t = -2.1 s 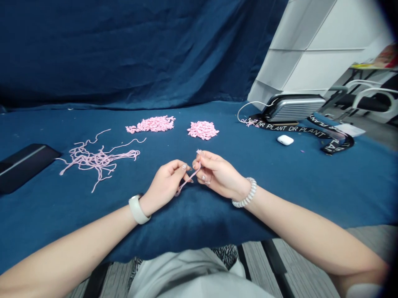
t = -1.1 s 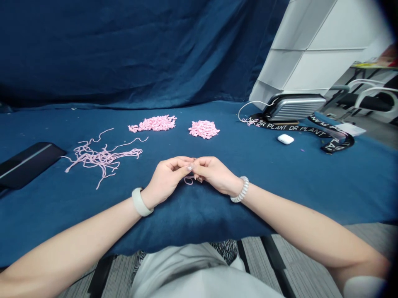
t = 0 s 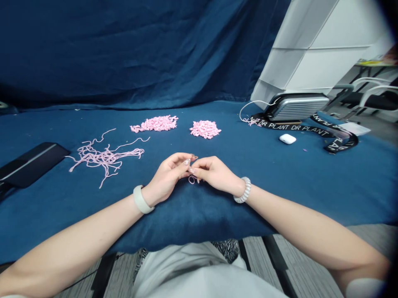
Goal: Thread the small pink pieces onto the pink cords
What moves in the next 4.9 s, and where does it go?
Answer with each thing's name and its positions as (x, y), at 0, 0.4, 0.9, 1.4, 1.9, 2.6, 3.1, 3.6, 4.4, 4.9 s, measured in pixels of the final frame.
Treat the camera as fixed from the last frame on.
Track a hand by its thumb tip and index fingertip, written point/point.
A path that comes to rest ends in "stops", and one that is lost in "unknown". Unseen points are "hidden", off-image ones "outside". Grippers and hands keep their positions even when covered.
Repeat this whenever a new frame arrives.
pink cord: (192, 176) (192, 176) (191, 176) (189, 169) (180, 161) (188, 170) (191, 175) (191, 173) (179, 164) (183, 176)
left hand: (190, 163)/(191, 161) (192, 166)/(196, 163) (193, 168)/(191, 168) (189, 159)/(182, 165) (172, 141)/(165, 148) (188, 160)/(184, 163) (192, 165)/(189, 169) (190, 164)/(187, 169) (171, 144)/(167, 149) (191, 164)/(187, 169)
right hand: (189, 169)/(193, 179) (191, 167)/(195, 176) (192, 169)/(194, 176) (189, 171)/(193, 178) (189, 173)/(188, 177) (191, 164)/(186, 155) (188, 168)/(184, 171) (186, 172)/(189, 181) (184, 178)/(187, 186) (188, 174)/(183, 179)

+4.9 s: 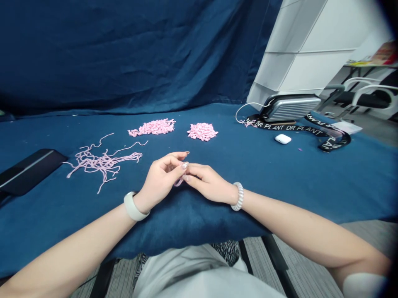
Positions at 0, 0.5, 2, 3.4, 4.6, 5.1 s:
pink cord: (180, 180) (187, 178) (194, 180) (178, 180) (182, 178) (184, 174)
left hand: (187, 167)/(184, 172) (186, 164)/(183, 170) (188, 167)/(189, 169) (182, 156)/(180, 159) (185, 161)/(184, 167) (186, 160)/(184, 166)
right hand: (184, 177)/(181, 182) (184, 176)/(185, 183) (187, 166)/(190, 177) (183, 184)/(184, 187) (185, 176)/(191, 181) (189, 169)/(191, 173)

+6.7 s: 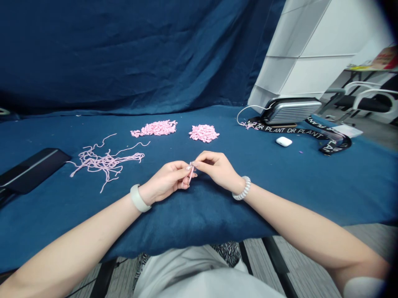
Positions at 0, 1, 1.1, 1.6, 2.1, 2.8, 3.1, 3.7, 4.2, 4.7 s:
pink cord: (191, 173) (190, 173) (190, 173) (182, 188) (182, 188) (184, 188) (183, 188) (182, 188) (192, 172) (201, 162)
left hand: (194, 169)/(192, 175) (189, 160)/(187, 166) (189, 159)/(188, 166) (190, 162)/(189, 169) (195, 166)/(191, 174) (194, 167)/(192, 176) (194, 167)/(192, 177) (194, 165)/(192, 177) (196, 168)/(196, 175) (197, 170)/(199, 176)
right hand: (194, 163)/(194, 167) (195, 161)/(196, 165) (194, 162)/(196, 165) (192, 164)/(187, 162) (192, 163)/(188, 166) (193, 163)/(181, 163) (191, 168)/(180, 165) (191, 165)/(184, 168) (203, 149)/(196, 158) (211, 145)/(205, 148)

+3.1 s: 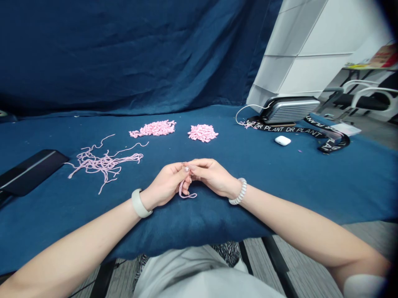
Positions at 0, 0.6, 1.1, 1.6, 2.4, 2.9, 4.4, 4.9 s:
pink cord: (181, 189) (181, 189) (191, 172) (199, 162) (195, 165) (190, 174) stops
left hand: (192, 167)/(190, 178) (192, 166)/(190, 177) (194, 168)/(194, 175) (195, 170)/(197, 176) (187, 164)/(191, 170) (178, 156)/(180, 167) (191, 166)/(188, 169) (189, 163)/(187, 169)
right hand: (189, 168)/(179, 166) (189, 166)/(182, 168) (201, 149)/(195, 158) (209, 145)/(203, 148) (201, 149)/(200, 158) (191, 166)/(193, 174) (196, 153)/(194, 162) (194, 159)/(193, 166)

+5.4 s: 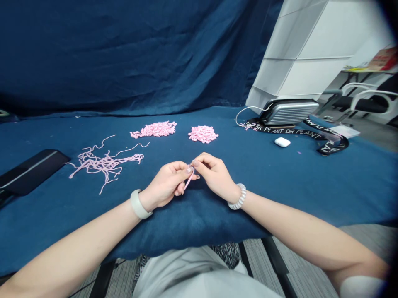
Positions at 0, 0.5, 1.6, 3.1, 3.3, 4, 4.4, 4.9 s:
pink cord: (189, 178) (190, 181) (192, 182) (189, 182) (189, 182) (193, 176) (194, 171) (192, 172)
left hand: (194, 168)/(190, 175) (197, 172)/(194, 178) (199, 184)/(195, 189) (197, 179)/(193, 186) (196, 175)/(195, 183) (196, 175)/(192, 182) (194, 174)/(193, 180) (194, 177)/(193, 184)
right hand: (193, 161)/(193, 168) (192, 164)/(191, 170) (194, 176)/(199, 180) (194, 178)/(187, 176) (194, 171)/(190, 175) (194, 166)/(197, 177) (200, 151)/(200, 177) (189, 170)/(198, 184)

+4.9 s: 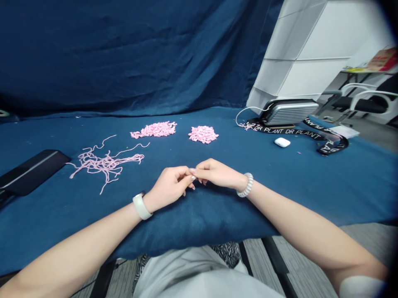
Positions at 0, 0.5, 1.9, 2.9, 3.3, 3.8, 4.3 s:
left hand: (195, 177)/(193, 184) (195, 176)/(193, 181) (194, 175)/(196, 176) (195, 189)/(196, 191) (197, 190)/(201, 192) (192, 183)/(197, 187) (192, 174)/(193, 173)
right hand: (190, 170)/(198, 184) (194, 167)/(200, 175) (199, 158)/(202, 166) (194, 166)/(197, 172) (193, 168)/(196, 173) (193, 167)/(198, 176) (191, 167)/(194, 176)

